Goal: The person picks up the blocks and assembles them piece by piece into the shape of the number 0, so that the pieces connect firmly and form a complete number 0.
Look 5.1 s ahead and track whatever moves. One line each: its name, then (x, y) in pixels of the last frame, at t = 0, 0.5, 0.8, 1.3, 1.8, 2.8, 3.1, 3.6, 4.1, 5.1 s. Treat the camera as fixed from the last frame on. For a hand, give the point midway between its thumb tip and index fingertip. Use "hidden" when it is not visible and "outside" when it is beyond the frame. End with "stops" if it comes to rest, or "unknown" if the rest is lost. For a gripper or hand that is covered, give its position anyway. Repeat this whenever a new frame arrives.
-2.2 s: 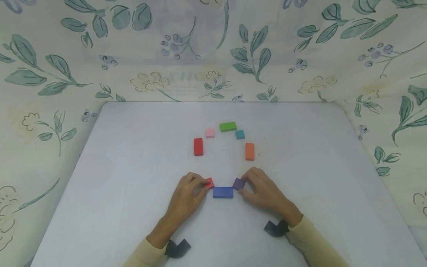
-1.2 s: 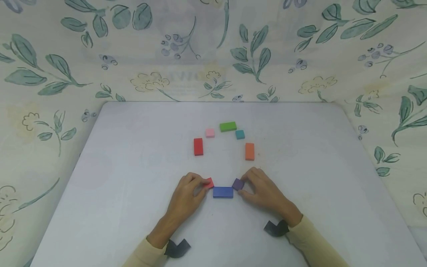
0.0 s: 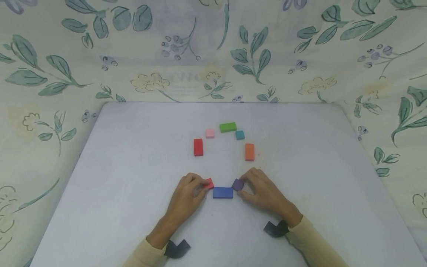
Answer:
orange rectangular block: (250, 152) (250, 152) (250, 152) (250, 152) (250, 152) (250, 152) (251, 154) (250, 161) (241, 165) (240, 168)
right hand: (229, 187) (229, 184) (234, 176) (248, 150) (243, 149) (240, 150) (243, 148) (241, 154) (231, 158) (230, 160)

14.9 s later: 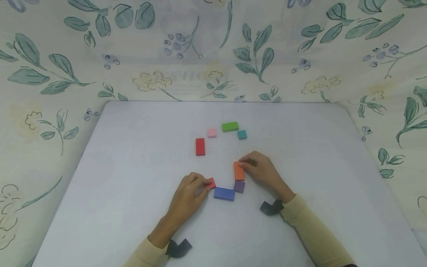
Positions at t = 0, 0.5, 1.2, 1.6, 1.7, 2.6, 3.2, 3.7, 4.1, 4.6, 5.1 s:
right hand: (228, 163) (228, 164) (228, 162) (229, 161) (229, 161) (227, 178) stops

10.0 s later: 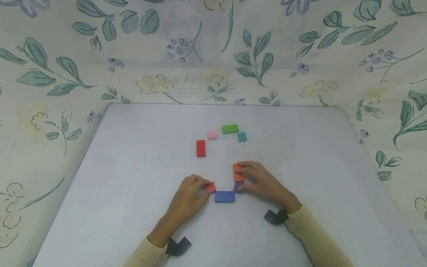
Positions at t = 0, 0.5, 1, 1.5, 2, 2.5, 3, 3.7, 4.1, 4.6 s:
left hand: (199, 188) (198, 187) (178, 163) (182, 143) (189, 142) (190, 145) (189, 145) stops

